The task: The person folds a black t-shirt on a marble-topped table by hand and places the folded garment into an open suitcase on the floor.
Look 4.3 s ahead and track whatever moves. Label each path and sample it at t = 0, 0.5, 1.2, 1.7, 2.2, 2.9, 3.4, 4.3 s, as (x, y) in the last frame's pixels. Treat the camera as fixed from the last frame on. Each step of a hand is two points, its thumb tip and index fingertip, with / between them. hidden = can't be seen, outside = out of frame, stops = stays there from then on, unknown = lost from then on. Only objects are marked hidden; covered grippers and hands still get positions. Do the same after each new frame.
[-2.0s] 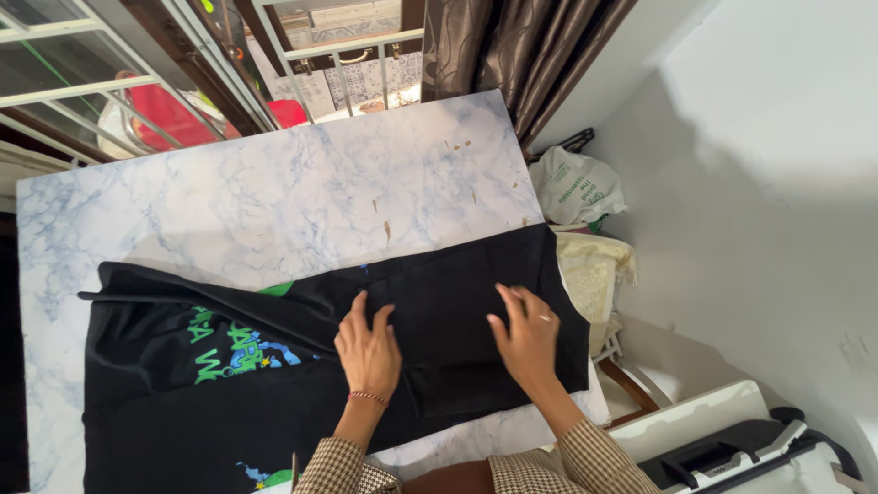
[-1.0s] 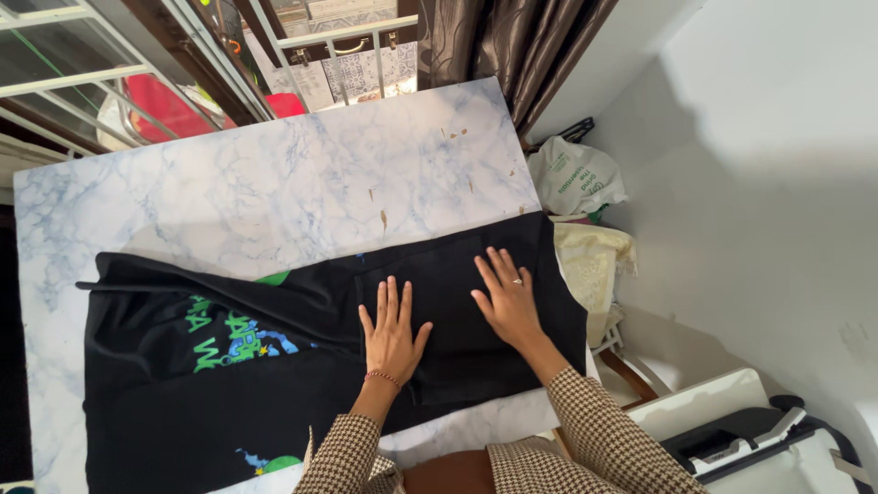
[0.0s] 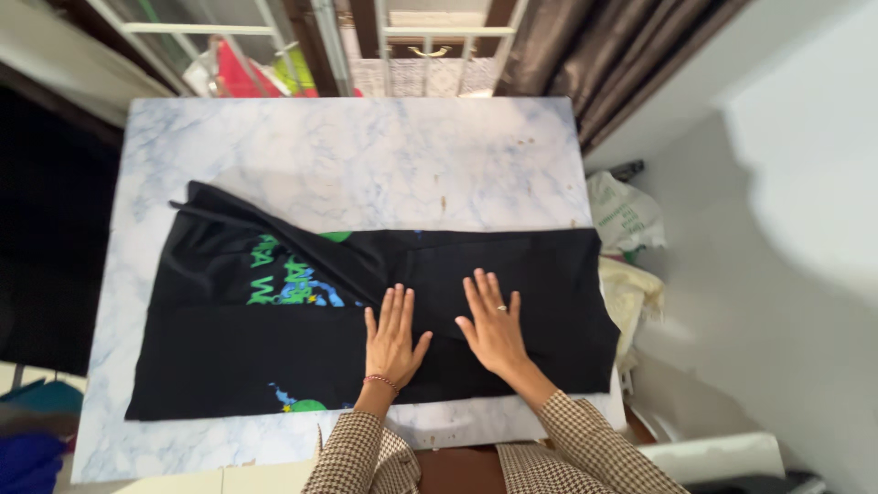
left hand: (428, 333)/(407, 290) (401, 295)/(389, 255) (292, 256)/(293, 217) (261, 237)/(256, 226) (284, 278)/(294, 263) (187, 273)/(195, 261) (168, 358)/(177, 349) (326, 303)/(300, 250)
right hand: (460, 318)/(471, 278) (405, 286)/(412, 252) (328, 290)/(339, 265) (334, 287)/(338, 276) (333, 296)/(333, 290) (348, 312)/(349, 302) (352, 342)/(361, 331) (340, 295)/(366, 254)

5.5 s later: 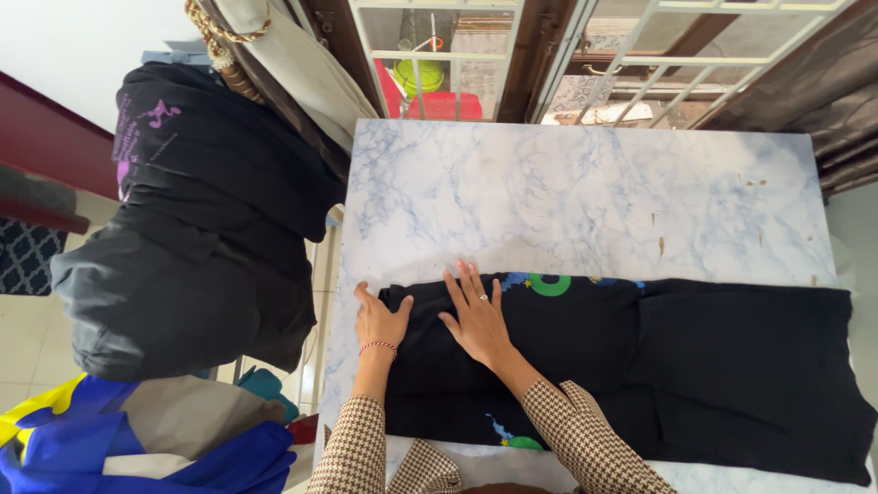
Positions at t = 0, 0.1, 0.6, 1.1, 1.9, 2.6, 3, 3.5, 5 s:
left hand: (408, 299)/(362, 281) (411, 296)/(369, 273) (391, 270)/(367, 252) (430, 307)/(420, 272) (397, 380)/(415, 348) (454, 322)/(441, 277) (459, 322)/(434, 272) (557, 382)/(556, 327) (649, 398)/(696, 374)
right hand: (442, 315)/(448, 273) (442, 315)/(451, 272) (440, 318)/(456, 269) (443, 315)/(456, 271) (455, 384)/(440, 350) (460, 328)/(481, 279) (481, 329)/(512, 281) (598, 339)/(627, 300) (764, 415)/(761, 368)

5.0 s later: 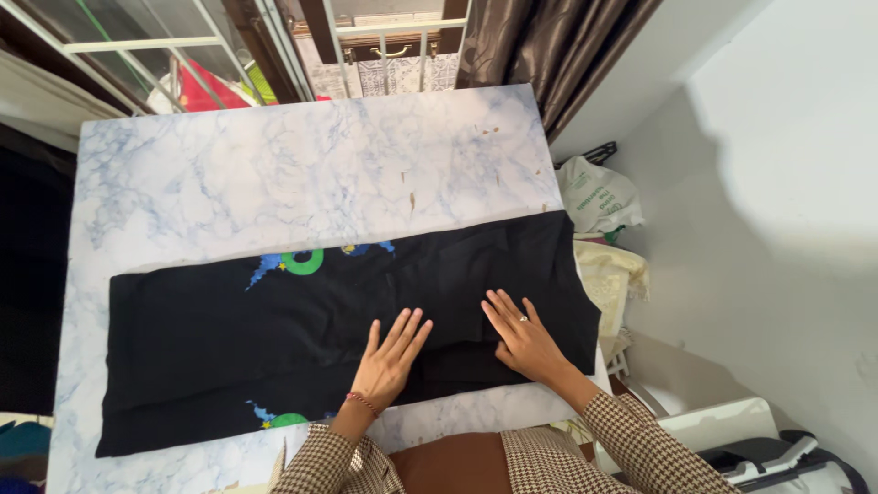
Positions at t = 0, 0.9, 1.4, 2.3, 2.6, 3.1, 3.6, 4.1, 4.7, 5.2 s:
black t-shirt with green and blue print: (354, 332) (354, 332) (354, 332) (360, 324) stops
left hand: (396, 353)/(426, 321) (456, 300)/(448, 260) (462, 284)/(438, 239) (554, 330)/(562, 311) (557, 327)/(559, 316) (555, 297)/(552, 286) (552, 329)/(545, 311) (529, 295)/(525, 297) (541, 278)/(539, 274) (534, 271)/(533, 265)
right hand: (500, 344)/(486, 303) (478, 293)/(482, 253) (488, 274)/(510, 231) (575, 340)/(582, 328) (571, 347)/(582, 342) (567, 315)/(575, 314) (559, 319)/(561, 306) (550, 316)/(563, 299) (528, 306)/(528, 296) (537, 293)/(558, 267)

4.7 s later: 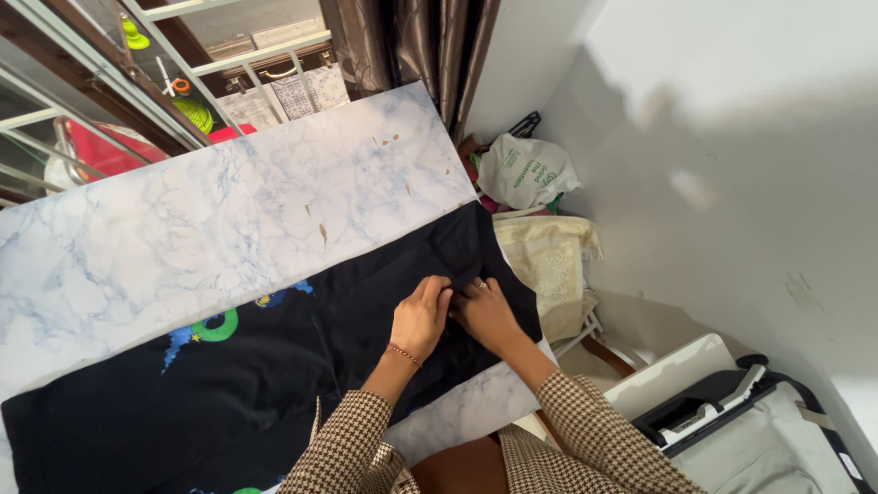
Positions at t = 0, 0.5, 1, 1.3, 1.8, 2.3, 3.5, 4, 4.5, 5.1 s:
left hand: (448, 289)/(446, 284) (438, 284)/(436, 278) (453, 309)/(451, 303) (476, 328)/(469, 325) (455, 330)/(434, 288) (435, 315)/(411, 271) (367, 339)/(321, 309) (224, 438)/(164, 434) outside/(105, 486) (227, 451)/(220, 420)
right hand: (456, 313)/(454, 303) (463, 297)/(477, 265) (472, 264)/(466, 253) (484, 255)/(477, 241) (456, 304)/(466, 261) (427, 294)/(432, 251) (395, 324)/(396, 279) (392, 324)/(395, 277) (288, 431)/(265, 391) (276, 432)/(251, 400)

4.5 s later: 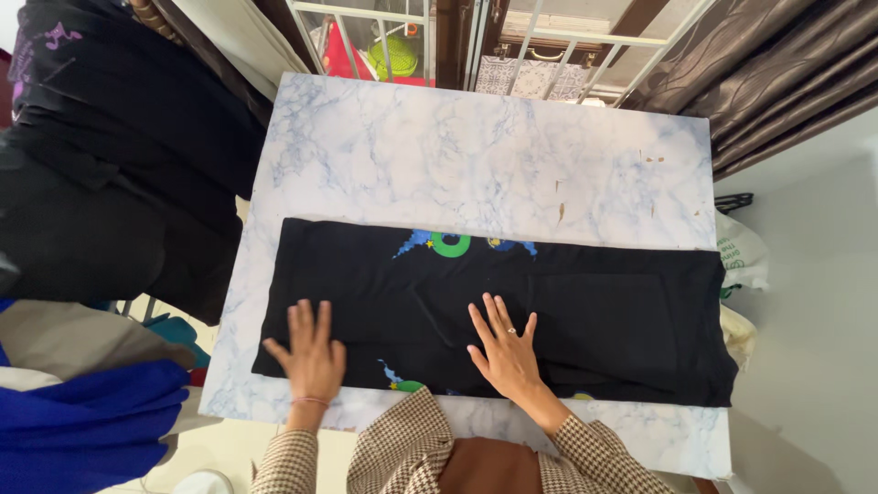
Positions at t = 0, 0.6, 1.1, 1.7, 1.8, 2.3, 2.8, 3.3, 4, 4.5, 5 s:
black t-shirt with green and blue print: (494, 318) (494, 318) (494, 318) (494, 318) (494, 318) (494, 318) (466, 303) (394, 311) (501, 312) (508, 323) (510, 329)
left hand: (335, 342)/(323, 303) (413, 331)/(424, 305) (427, 313)/(430, 280) (365, 293)/(331, 251) (359, 292)/(321, 256) (305, 310)/(259, 297) (278, 307)/(254, 317) (203, 300)/(180, 302) (549, 351)/(527, 337) (629, 374)/(610, 359) (664, 396)/(636, 371)
right hand: (470, 346)/(472, 304) (460, 341)/(456, 304) (441, 313)/(442, 276) (425, 300)/(434, 262) (403, 297)/(409, 258) (304, 268)/(290, 230) (272, 253)/(273, 241) (206, 234)/(233, 217) (518, 249)/(533, 248) (594, 275)/(612, 270) (629, 283)/(628, 276)

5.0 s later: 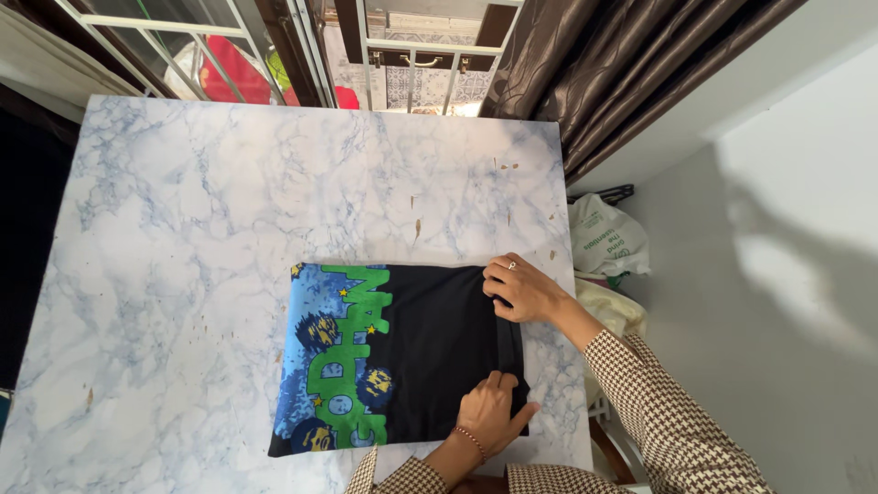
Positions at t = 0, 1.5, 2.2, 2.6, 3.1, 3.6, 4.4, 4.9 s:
black t-shirt with green and blue print: (402, 354) (391, 320) stops
left hand: (535, 410)/(512, 387) (385, 338)/(378, 270) (345, 387)/(310, 339) (370, 286)/(359, 245) (381, 269)/(351, 210) (377, 259)/(358, 202) (349, 386)/(335, 331) (292, 387)/(320, 355)
right hand: (496, 300)/(494, 293) (414, 398)/(452, 362) (391, 355)/(431, 312) (384, 298)/(408, 257) (391, 254)/(413, 215) (390, 244)/(418, 204) (420, 346)/(437, 308) (474, 385)/(451, 350)

